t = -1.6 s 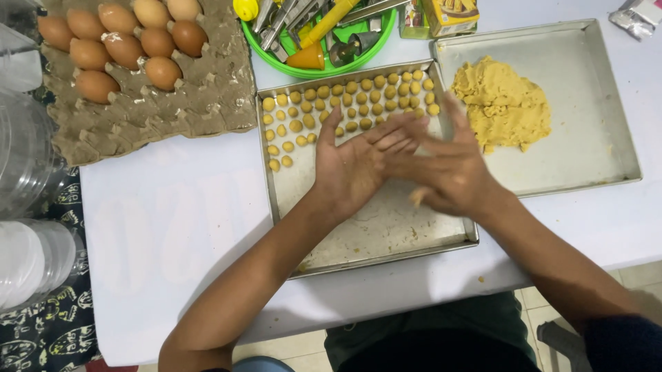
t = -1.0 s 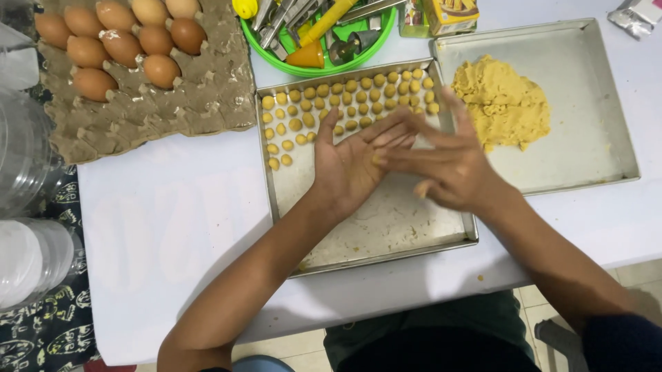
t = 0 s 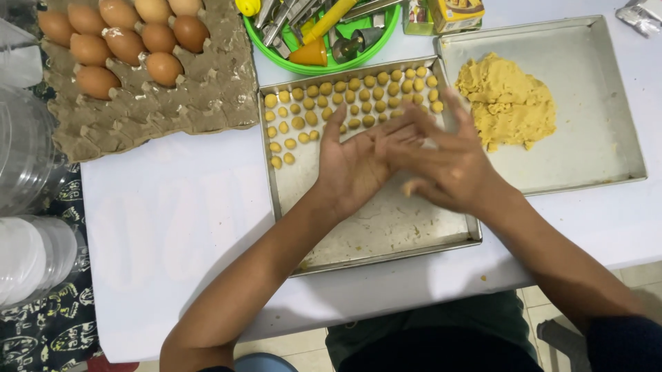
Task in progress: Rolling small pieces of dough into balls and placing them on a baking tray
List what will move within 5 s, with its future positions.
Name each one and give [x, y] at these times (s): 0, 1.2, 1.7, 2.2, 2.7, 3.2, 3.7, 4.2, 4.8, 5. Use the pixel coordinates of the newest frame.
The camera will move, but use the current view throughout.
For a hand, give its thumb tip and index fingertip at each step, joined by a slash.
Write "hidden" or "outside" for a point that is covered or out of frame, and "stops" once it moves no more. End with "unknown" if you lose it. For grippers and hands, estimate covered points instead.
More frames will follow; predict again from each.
small yellow dough ball: hidden [369, 162] [371, 164] [373, 164] [371, 164] [381, 167] [389, 166] [384, 168] [380, 170] [389, 165]
left hand: [342, 104]/[414, 115] [344, 109]/[415, 119] [344, 108]/[418, 123] [350, 107]/[423, 123] [342, 111]/[414, 123] [347, 109]/[417, 120] [355, 111]/[428, 132] [349, 103]/[431, 124] [350, 105]/[426, 123] [352, 109]/[420, 123]
right hand: [406, 191]/[383, 149] [386, 166]/[390, 161] [384, 165]/[385, 147] [388, 159]/[390, 162] [377, 172]/[372, 160] [377, 174]/[376, 161] [380, 172]/[388, 156] [378, 167]/[375, 157] [377, 169]/[375, 163] [375, 173]/[380, 159]

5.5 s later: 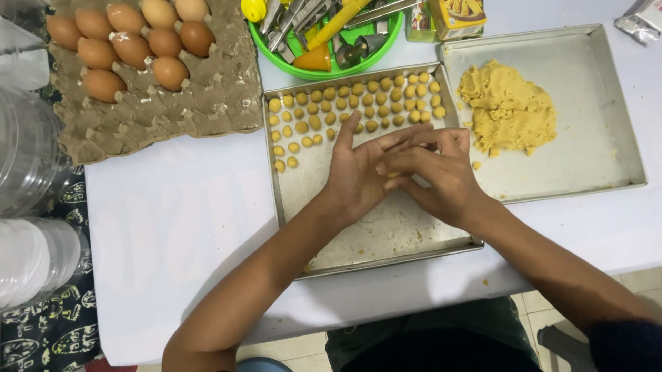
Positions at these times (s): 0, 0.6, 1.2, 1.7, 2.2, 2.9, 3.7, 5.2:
small yellow dough ball: [393, 174] hidden hidden [395, 160] [393, 164] [383, 165] [371, 165] hidden
left hand: [352, 108]/[427, 125] [348, 107]/[425, 120] [347, 106]/[425, 118] [347, 107]/[422, 119] [347, 109]/[420, 121] [344, 107]/[417, 118] [330, 108]/[403, 110] [342, 113]/[411, 117]
right hand: [384, 177]/[385, 165] [390, 163]/[385, 159] [388, 162]/[384, 157] [389, 165]/[386, 152] [384, 168]/[387, 154] [379, 170]/[370, 161] [403, 206]/[386, 177] [397, 180]/[385, 144]

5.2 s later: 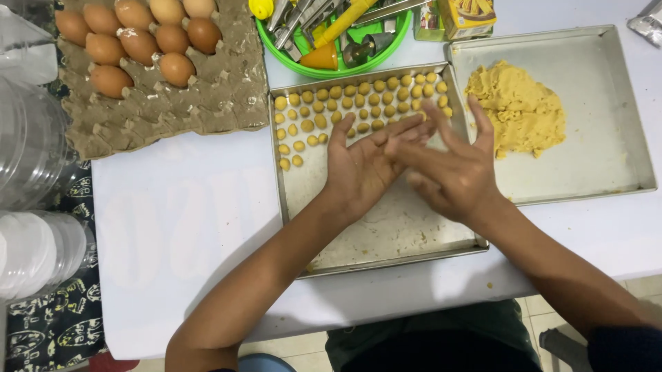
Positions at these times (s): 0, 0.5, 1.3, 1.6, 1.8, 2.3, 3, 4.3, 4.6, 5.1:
small yellow dough ball: hidden [383, 159] [379, 160] [375, 163] [378, 159] [384, 149] [378, 169] [397, 165] [419, 134] [377, 147]
left hand: [350, 112]/[419, 118] [344, 107]/[413, 119] [343, 112]/[412, 122] [346, 113]/[417, 119] [347, 110]/[417, 117] [343, 109]/[414, 114] [348, 109]/[420, 116] [346, 113]/[419, 118] [297, 116]/[369, 95] [269, 129]/[290, 79]
right hand: [405, 182]/[393, 145] [399, 215]/[379, 176] [386, 213]/[370, 179] [379, 226]/[365, 184] [381, 191]/[380, 144] [408, 180]/[387, 139] [381, 171]/[380, 156] [393, 165]/[400, 151] [418, 134]/[422, 118] [383, 146]/[386, 133]

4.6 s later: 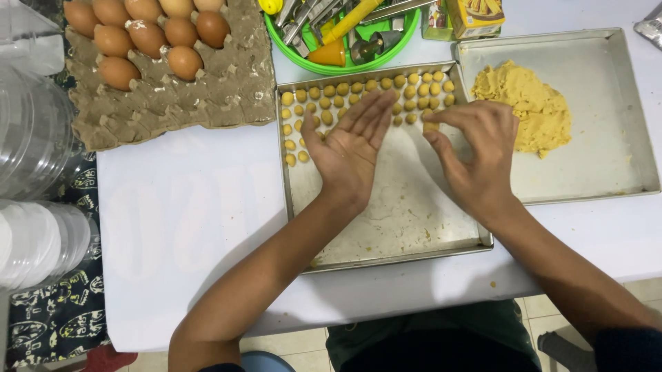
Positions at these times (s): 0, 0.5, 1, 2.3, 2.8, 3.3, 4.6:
small yellow dough ball: [430, 127] [390, 138] hidden [319, 153] stops
left hand: [305, 111]/[377, 91] [278, 124]/[299, 75] [386, 208]/[421, 156] [383, 190]/[422, 173] [325, 83]/[362, 82] [333, 85]/[371, 87] [333, 88]/[368, 87]
right hand: [426, 131]/[430, 115] [390, 143]/[393, 130] [352, 162]/[352, 151] [454, 76]/[452, 51] [510, 98]/[522, 66] [509, 98]/[523, 76] [511, 107]/[517, 100]

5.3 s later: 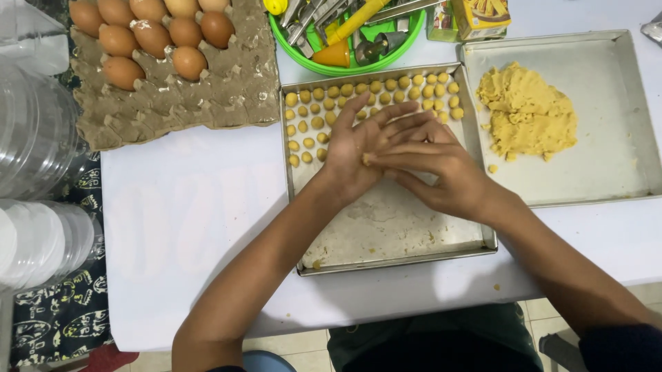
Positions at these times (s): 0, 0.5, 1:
small piece of yellow dough: [367, 159] [382, 145] [389, 139]
right hand: [385, 177]/[373, 159] [394, 149]/[385, 147] [406, 137]/[404, 129]

